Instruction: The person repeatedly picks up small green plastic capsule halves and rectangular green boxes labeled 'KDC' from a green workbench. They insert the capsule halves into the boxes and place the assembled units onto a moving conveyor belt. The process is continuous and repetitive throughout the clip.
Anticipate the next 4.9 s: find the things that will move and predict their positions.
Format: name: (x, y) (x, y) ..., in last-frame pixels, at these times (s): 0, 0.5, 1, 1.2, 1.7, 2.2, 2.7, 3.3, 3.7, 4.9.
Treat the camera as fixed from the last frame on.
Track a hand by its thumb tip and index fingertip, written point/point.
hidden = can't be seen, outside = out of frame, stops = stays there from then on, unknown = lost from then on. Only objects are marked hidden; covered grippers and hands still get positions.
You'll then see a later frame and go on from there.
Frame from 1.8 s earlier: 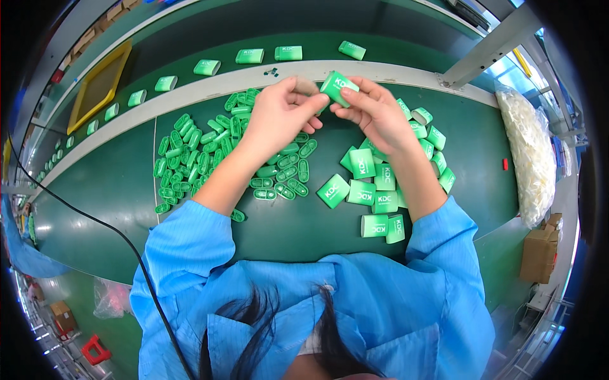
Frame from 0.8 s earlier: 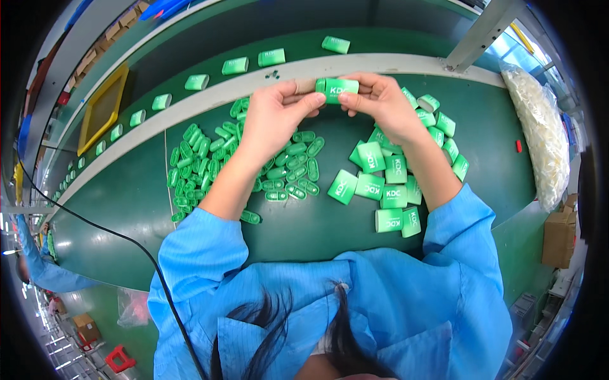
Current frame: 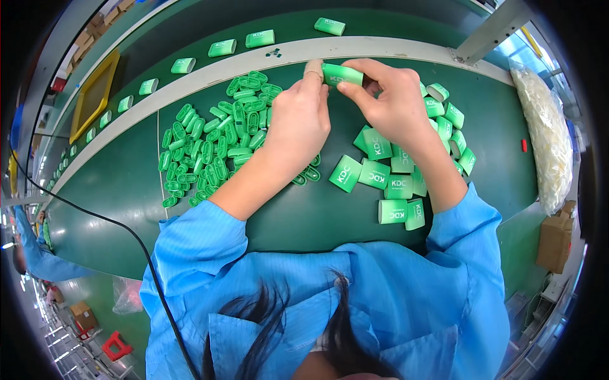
green KDC box: (343, 75) (367, 26) stops
green KDC box: hidden hidden (386, 109) (372, 55) (363, 56) (358, 63) (343, 60) (355, 18) (304, 28) (304, 28)
green KDC box: hidden hidden hidden (357, 106) (357, 106) (357, 106) (357, 106) (357, 106) (357, 106) (352, 62)
green plastic capsule half: hidden hidden (329, 76) (332, 68) (334, 64) (330, 61) (332, 65) hidden hidden hidden
green plastic capsule half: hidden hidden hidden hidden hidden hidden hidden hidden (289, 58) (311, 54)
left hand: (324, 85)/(325, 62) (246, 82)/(250, 68) (326, 83)/(326, 73) (331, 74)/(331, 65) (333, 72)/(330, 58) (333, 69)/(330, 59) (332, 76)/(331, 59) (281, 63)/(272, 49) (293, 66)/(287, 55) (315, 63)/(318, 51)
right hand: (345, 85)/(347, 67) (372, 24)/(379, 20) (373, 114)/(377, 95) (361, 65)/(357, 53) (355, 65)/(348, 55) (352, 75)/(347, 63) (352, 79)/(351, 62) (361, 27)/(369, 26) (361, 69)/(387, 69) (358, 66)/(354, 57)

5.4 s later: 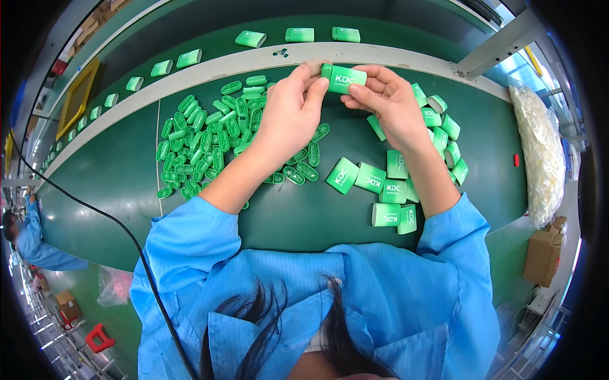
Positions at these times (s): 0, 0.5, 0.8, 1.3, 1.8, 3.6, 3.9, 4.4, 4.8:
green KDC box: (347, 81) (344, 82) (340, 55) (319, 38) stops
green KDC box: hidden hidden hidden hidden (347, 73) (363, 38) (357, 39) stops
green KDC box: hidden hidden hidden hidden hidden (382, 119) (382, 119) (366, 80) (360, 89)
green plastic capsule half: hidden hidden hidden (266, 82) (328, 69) hidden hidden hidden hidden
green plastic capsule half: hidden hidden hidden hidden hidden hidden (261, 83) (336, 82) (331, 76)
left hand: (324, 80)/(327, 66) (327, 93)/(326, 66) (318, 78)/(309, 41) (259, 87)/(256, 80) (329, 77)/(328, 69) (255, 77)/(259, 60) (260, 87)/(258, 77) (340, 86)/(341, 78) (332, 83)/(331, 72)
right hand: (354, 85)/(350, 71) (351, 94)/(353, 73) (355, 60)/(355, 48) (392, 70)/(387, 50) (355, 92)/(357, 84) (374, 47)/(385, 49) (380, 77)/(386, 67) (357, 85)/(360, 72) (359, 93)/(354, 80)

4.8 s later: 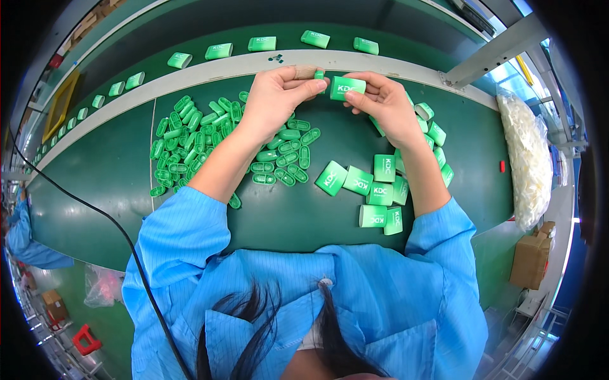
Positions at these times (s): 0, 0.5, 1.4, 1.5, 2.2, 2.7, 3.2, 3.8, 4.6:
green KDC box: (347, 89) (352, 85) (386, 48) (385, 46) (368, 44) stops
green KDC box: hidden hidden (402, 117) (402, 117) (398, 106) (345, 86) (359, 84) (350, 86) (386, 38)
green plastic capsule half: (319, 75) (332, 79) hidden hidden hidden hidden hidden hidden hidden
green plastic capsule half: hidden hidden (291, 84) (291, 85) (331, 86) (326, 77) (336, 79) hidden hidden
left hand: (320, 83)/(318, 70) (332, 89)/(330, 73) (293, 89)/(283, 82) (294, 90)/(284, 80) (335, 96)/(336, 83) (327, 87)/(328, 74) (335, 90)/(334, 69) (332, 95)/(330, 72) (314, 134)/(316, 123)
right hand: (347, 94)/(342, 80) (349, 94)/(347, 74) (396, 50)/(401, 40) (396, 53)/(399, 41) (404, 116)/(390, 95) (350, 90)/(346, 78) (356, 93)/(353, 74) (351, 96)/(351, 79) (391, 36)/(399, 34)

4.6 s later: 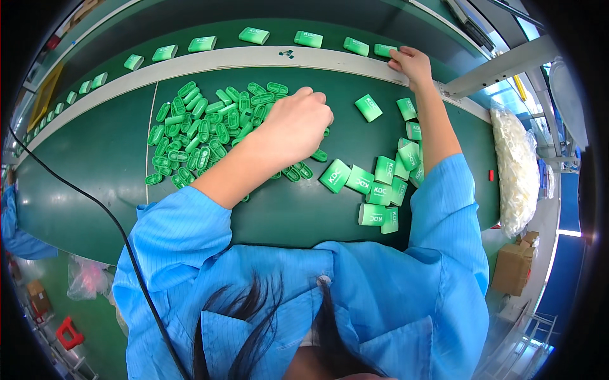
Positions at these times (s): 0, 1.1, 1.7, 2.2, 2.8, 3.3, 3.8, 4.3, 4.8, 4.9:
green KDC box: (385, 50) (305, 26) stops
green KDC box: (368, 107) (363, 94) (363, 98) (369, 96) (357, 101) (379, 44) (353, 34) stops
green KDC box: hidden hidden hidden hidden hidden (406, 108) (408, 106) (356, 88) stops
green KDC box: hidden hidden hidden hidden hidden hidden hidden (375, 94) (352, 111) (352, 111)
green plastic capsule half: (325, 132) (332, 79) (338, 88) (342, 87) hidden hidden hidden hidden hidden hidden
green plastic capsule half: hidden hidden hidden hidden hidden (326, 97) (332, 100) (329, 81) (321, 71) (325, 75)
left hand: (313, 136)/(316, 125) (333, 87)/(334, 76) (337, 98)/(335, 82) (341, 96)/(340, 78) (337, 102)/(342, 78) (328, 79)/(323, 63) (324, 106)/(319, 90) (327, 88)/(323, 76) (322, 81)/(323, 67) (324, 82)/(328, 69)
right hand: (391, 48)/(398, 47) (358, 95)/(352, 87) (355, 99)/(353, 87) (359, 100)/(357, 86) (355, 103)/(358, 89) (372, 46)/(376, 44) (403, 107)/(413, 101) (343, 98)/(352, 86) (342, 96)/(343, 89) (343, 95)/(342, 88)

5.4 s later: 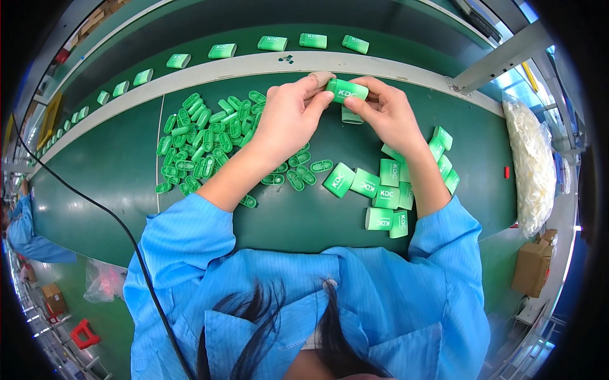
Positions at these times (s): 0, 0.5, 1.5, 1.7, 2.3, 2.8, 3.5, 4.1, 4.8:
green KDC box: (350, 92) (339, 96) (379, 37) stops
green KDC box: (352, 115) (348, 112) (341, 107) (350, 90) (347, 86) (349, 86) (396, 48) (371, 43) (371, 43)
green plastic capsule half: hidden hidden (306, 73) (314, 74) (324, 80) (325, 82) hidden hidden hidden
green plastic capsule half: hidden hidden hidden hidden hidden hidden (309, 105) (344, 238) (317, 90)
left hand: (327, 95)/(330, 78) (323, 105)/(324, 75) (308, 84)/(313, 66) (313, 80)/(315, 66) (322, 88)/(324, 73) (322, 93)/(323, 72) (310, 114)/(307, 97) (343, 251)/(355, 242) (312, 83)/(323, 81)
right hand: (347, 100)/(346, 91) (337, 102)/(342, 88) (329, 110)/(347, 95) (339, 96)/(344, 86) (338, 93)/(336, 79) (341, 96)/(341, 80) (393, 43)/(402, 36) (424, 104)/(423, 94) (362, 191)/(363, 160)

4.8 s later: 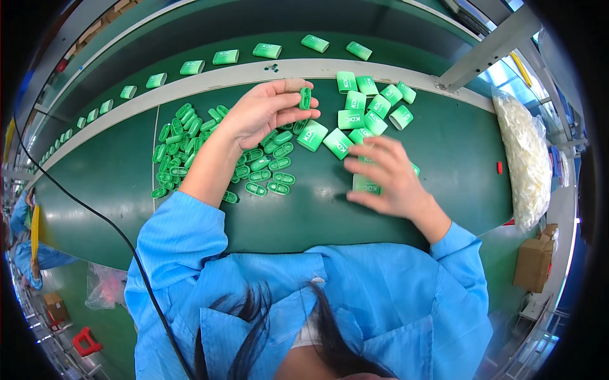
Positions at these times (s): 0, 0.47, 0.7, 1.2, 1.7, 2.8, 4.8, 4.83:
green KDC box: (312, 135) (316, 125) (318, 79) (316, 82) (314, 82) (351, 49) (325, 57) (325, 57)
green KDC box: (346, 82) (346, 82) (346, 82) (346, 82) (346, 82) (346, 82) (315, 81) (325, 68)
green plastic capsule half: (305, 98) (292, 82) (294, 76) (297, 82) (296, 83) hidden hidden hidden
left hand: (300, 91)/(312, 89) (293, 86)/(301, 79) (295, 80)/(300, 72) (300, 92)/(298, 74) (298, 94)/(295, 72) (291, 114)/(286, 86) (291, 102)/(285, 76) (288, 100)/(281, 73)
right hand: (352, 193)/(351, 163) (322, 129)/(327, 110) (322, 83)/(317, 69) (318, 91)/(317, 76) (317, 92)/(315, 76) (352, 55)/(358, 49) (318, 84)/(320, 72) (322, 76)/(324, 65)

